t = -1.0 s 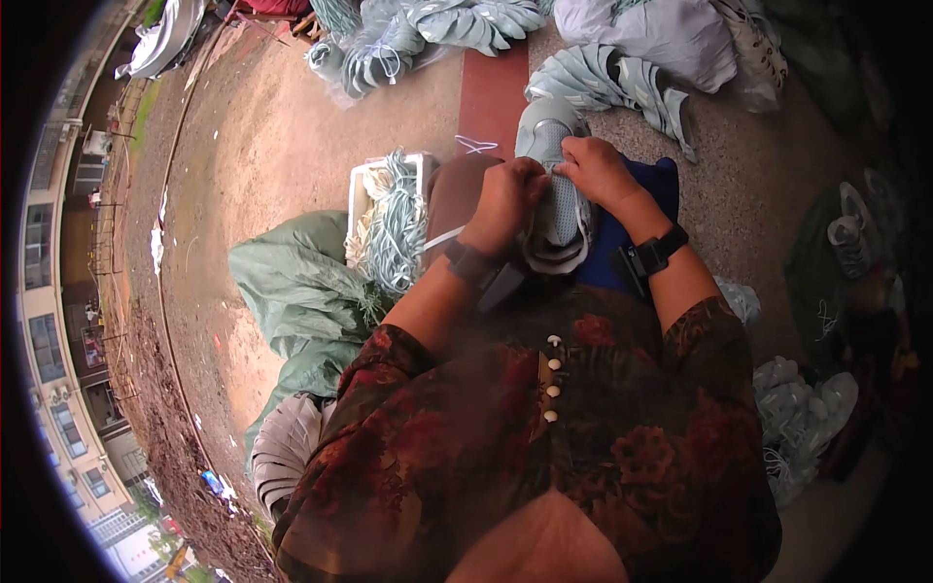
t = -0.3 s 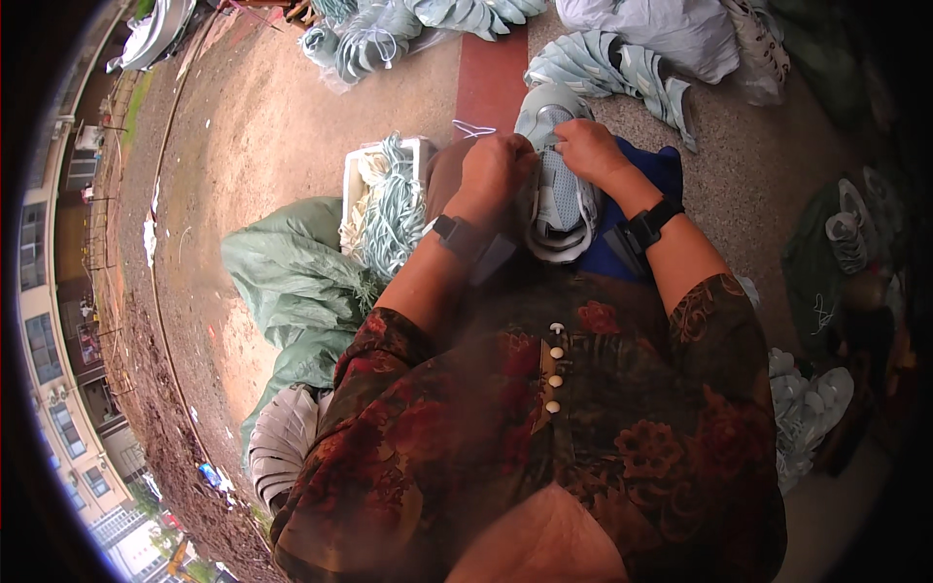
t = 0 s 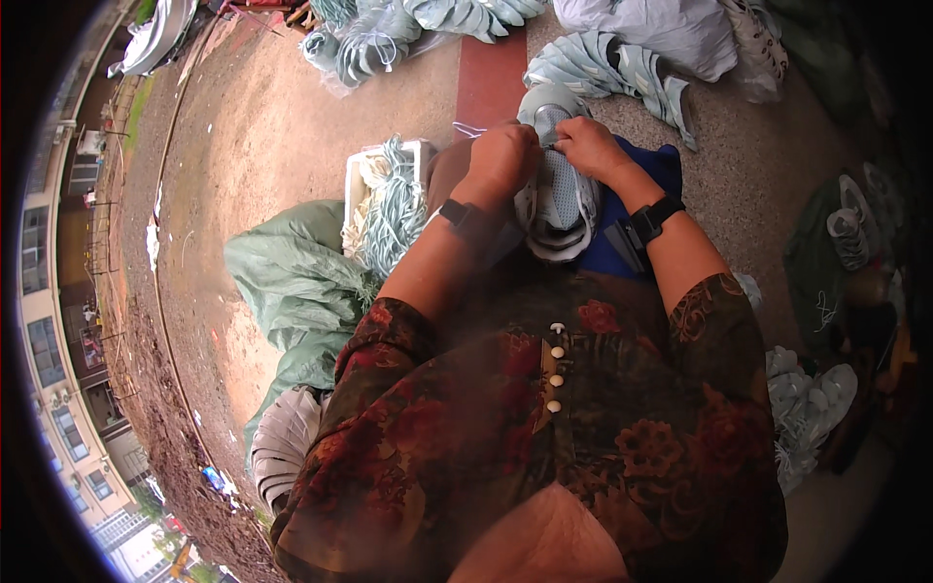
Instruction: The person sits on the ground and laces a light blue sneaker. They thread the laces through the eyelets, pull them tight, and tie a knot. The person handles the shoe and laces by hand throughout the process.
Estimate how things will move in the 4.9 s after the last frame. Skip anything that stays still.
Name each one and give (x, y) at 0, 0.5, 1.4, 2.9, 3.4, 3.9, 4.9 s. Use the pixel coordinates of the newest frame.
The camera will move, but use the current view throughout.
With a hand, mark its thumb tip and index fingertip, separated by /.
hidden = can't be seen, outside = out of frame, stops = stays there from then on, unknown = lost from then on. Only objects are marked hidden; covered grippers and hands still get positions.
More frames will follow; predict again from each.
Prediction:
light blue shoelace: (547, 149) (556, 152) (554, 145) (552, 149) (580, 147) (572, 152) (562, 147)
left hand: (535, 147)/(532, 146) (544, 148)/(539, 145) (550, 152)/(537, 146) (499, 153)/(497, 143) (378, 166)/(376, 162) (261, 236)/(259, 234) (428, 192)/(430, 206)
right hand: (557, 145)/(565, 142) (567, 156)/(578, 148) (568, 149)/(572, 142) (596, 148)/(597, 151) (846, 235)/(843, 239) (850, 281)/(849, 287) (631, 189)/(641, 197)

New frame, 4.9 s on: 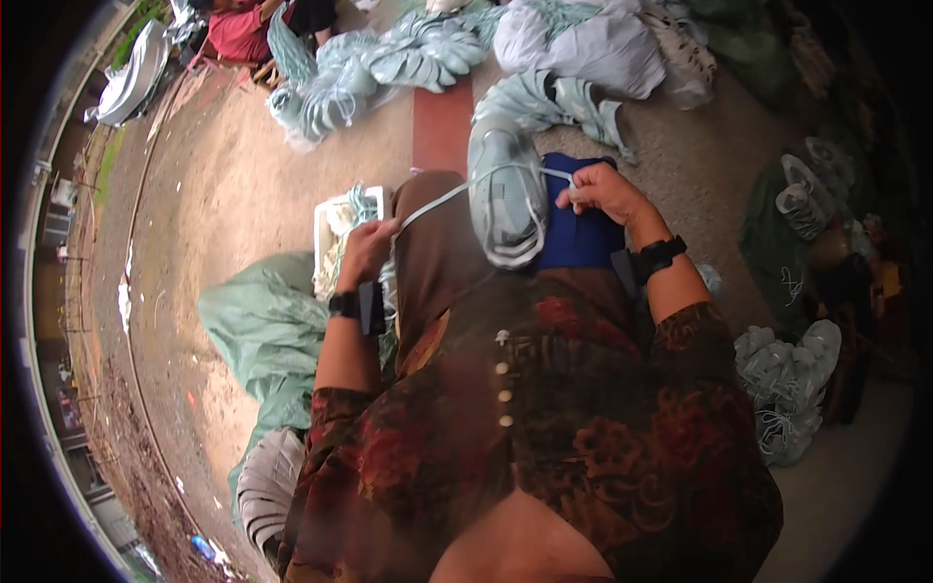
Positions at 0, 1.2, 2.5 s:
light blue shoelace: (507, 166) (501, 168) (489, 177)
left hand: (393, 223)/(396, 236) (485, 176)/(482, 185) (504, 214)/(502, 212)
right hand: (572, 193)/(582, 198) (519, 159)/(524, 167) (524, 173)/(527, 171)

